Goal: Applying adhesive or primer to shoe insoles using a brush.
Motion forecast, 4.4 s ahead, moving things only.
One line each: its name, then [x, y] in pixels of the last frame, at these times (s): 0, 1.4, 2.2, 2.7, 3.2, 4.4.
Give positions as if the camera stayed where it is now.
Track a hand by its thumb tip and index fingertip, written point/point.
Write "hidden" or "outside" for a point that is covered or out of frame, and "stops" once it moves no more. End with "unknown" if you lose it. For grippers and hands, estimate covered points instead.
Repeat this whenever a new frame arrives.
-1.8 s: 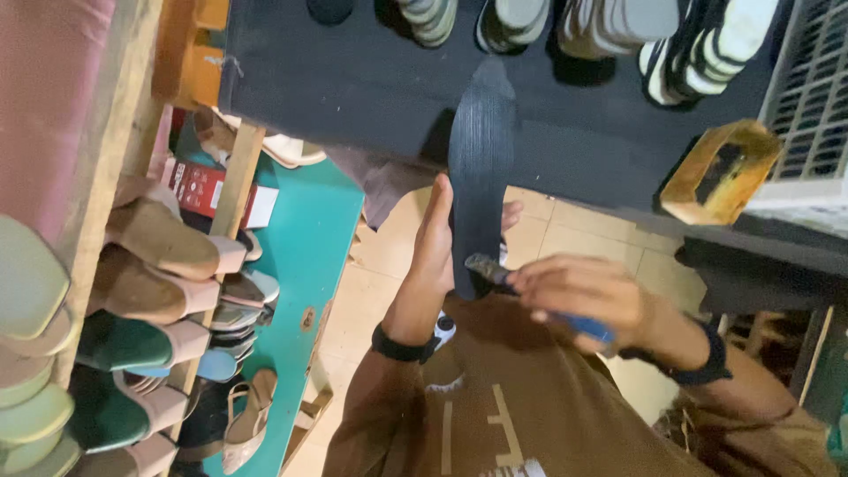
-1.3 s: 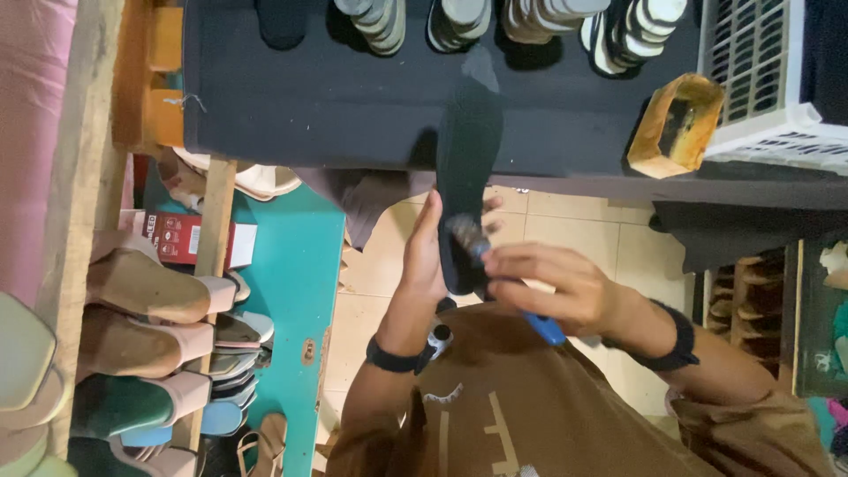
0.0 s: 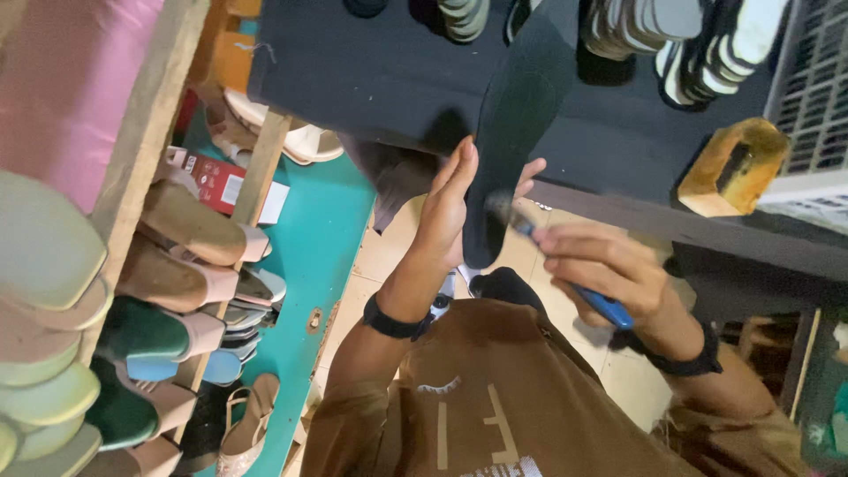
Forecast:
black insole with grey tip: [510, 130] [535, 165] [537, 158] [602, 177] [721, 164] [716, 104]
blue-handled brush: [560, 262] [532, 289] [555, 317] [577, 328] [632, 287] [718, 265]
left hand: [467, 142]/[508, 127] [496, 167]/[522, 153] [499, 168]/[527, 156] [570, 172]/[597, 162] [678, 171]/[708, 165] [681, 116]/[708, 98]
right hand: [552, 269]/[552, 257] [549, 293]/[552, 281] [579, 329]/[583, 316] [627, 327]/[633, 319] [742, 296]/[760, 282] [847, 239]/outside

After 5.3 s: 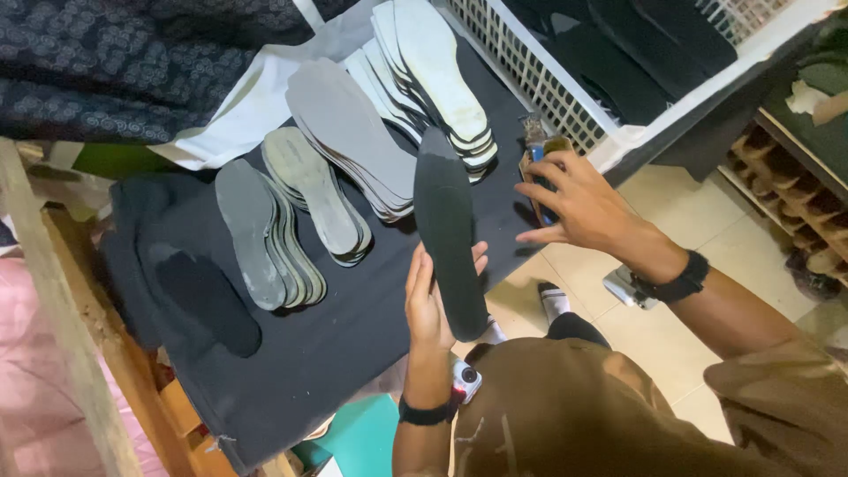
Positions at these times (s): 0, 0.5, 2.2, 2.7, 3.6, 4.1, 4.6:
black insole with grey tip: [448, 235] [512, 241] outside [519, 21] [536, 26] hidden hidden
blue-handled brush: [539, 172] [565, 160] stops
left hand: [423, 255]/[439, 229] [475, 262]/[508, 253] [480, 287]/[471, 268] [509, 289]/[499, 270] [517, 271]/[506, 254] [491, 257]/[485, 239] [389, 332]/[390, 310]
right hand: [522, 241]/[521, 188] [566, 214]/[580, 155] outside outside outside outside unknown

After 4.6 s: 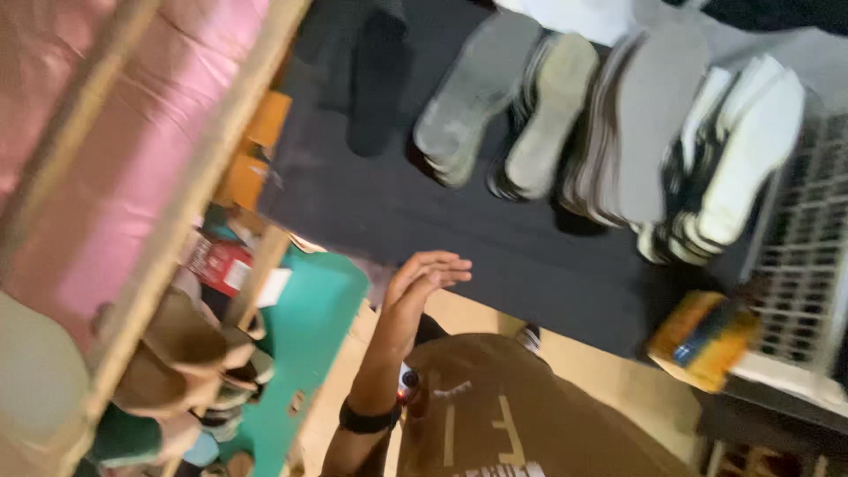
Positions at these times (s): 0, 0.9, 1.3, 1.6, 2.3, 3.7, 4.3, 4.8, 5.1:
blue-handled brush: [705, 327] [705, 327] [705, 327] [705, 327] [705, 327] [667, 333] [691, 345] [731, 413] [713, 398]
black insole with grey tip: [376, 77] [332, 60] [333, 57] [330, 60] [285, 188] [548, 331] [557, 324] stops
left hand: [433, 270]/[451, 256] [206, 260]/[225, 250] [210, 260]/[229, 251] [214, 261]/[235, 253] [267, 264]/[301, 237] [565, 340]/[579, 340] [574, 332]/[585, 338] stops

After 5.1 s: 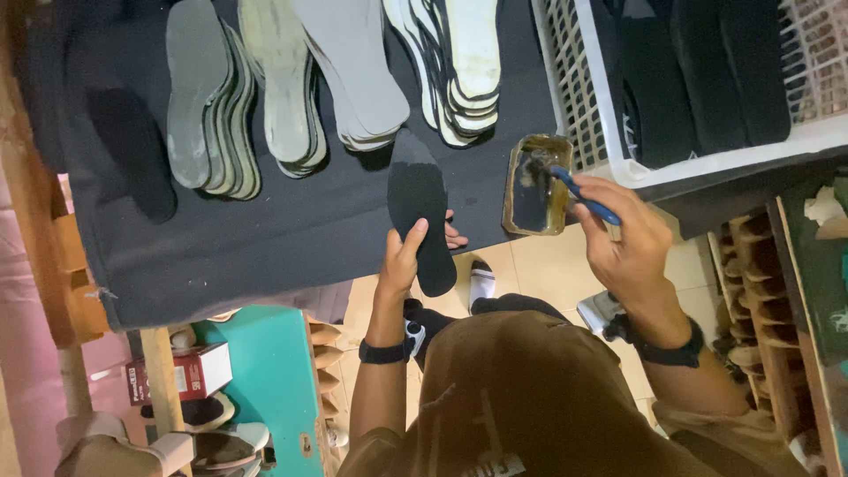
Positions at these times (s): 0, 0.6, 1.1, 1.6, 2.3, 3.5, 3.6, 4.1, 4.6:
blue-handled brush: [576, 192] [552, 188] [572, 215] [572, 222] [523, 249] [440, 260] [439, 243] [448, 294] [433, 237]
left hand: [423, 218]/[448, 215] [422, 217]/[448, 215] [420, 214]/[447, 210] [413, 214]/[443, 208] [389, 216]/[441, 206] [373, 216]/[408, 190] [375, 214]/[405, 192] [365, 202]/[420, 184] [389, 193]/[430, 187]
right hand: [575, 204]/[587, 187] [546, 198]/[554, 179] [575, 226]/[583, 215] [577, 223]/[582, 210] [538, 243]/[539, 226] [443, 267]/[436, 254] [445, 254]/[434, 242] [471, 301]/[449, 287] [460, 244]/[437, 233]

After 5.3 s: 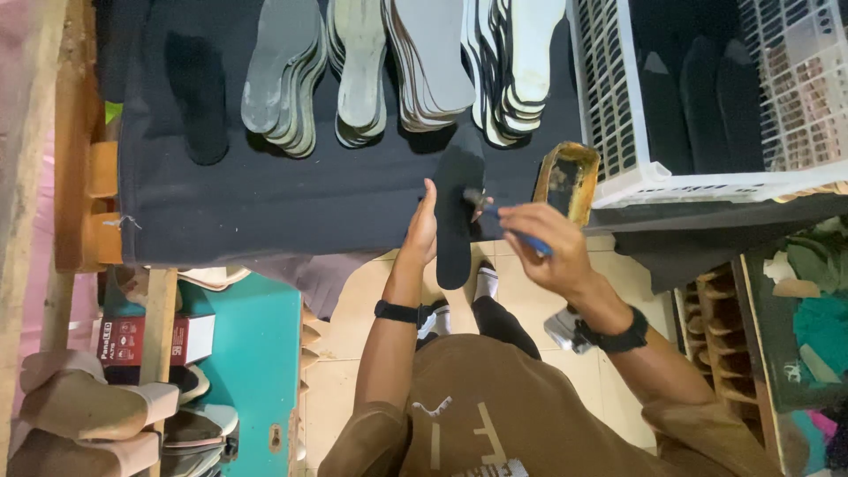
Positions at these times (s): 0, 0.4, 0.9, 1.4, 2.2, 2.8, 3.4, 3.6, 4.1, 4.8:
blue-handled brush: [507, 223] [487, 253] [481, 253] [500, 255] [476, 270] [483, 300] [489, 271] [497, 288] [497, 282] [496, 291]
right hand: [505, 237]/[503, 225] [486, 269]/[483, 255] [490, 272]/[477, 257] [496, 264]/[495, 253] [478, 275]/[470, 265] [486, 311]/[477, 299] [493, 282]/[485, 272] [501, 297]/[492, 285] stops

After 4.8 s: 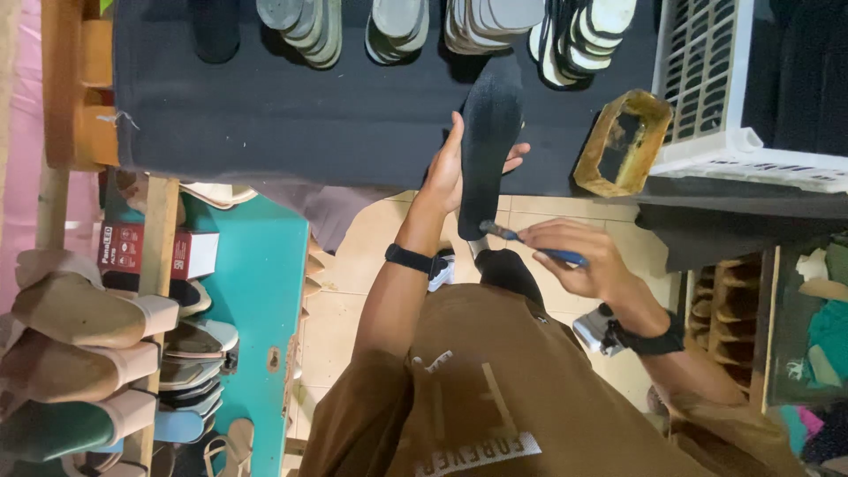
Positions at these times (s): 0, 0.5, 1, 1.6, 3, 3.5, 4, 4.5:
blue-handled brush: [533, 245] [505, 266] [492, 243] [496, 249] [563, 154] [548, 229] [657, 163] [637, 115]
black insole with grey tip: [486, 148] [489, 149] [485, 148] [486, 145] [500, 160] [494, 156] stops
left hand: [453, 112]/[510, 117] [456, 113]/[513, 117] [452, 113]/[508, 115] [450, 113]/[506, 114] [473, 121]/[523, 132] [465, 118]/[517, 133] [460, 116]/[509, 127] [457, 119]/[507, 127]
right hand: [531, 255]/[528, 244] [507, 276]/[491, 265] [501, 266]/[486, 253] [494, 267]/[486, 254] [555, 161]/[557, 148] [542, 235]/[540, 223] [641, 174]/[652, 158] [610, 150]/[619, 113]

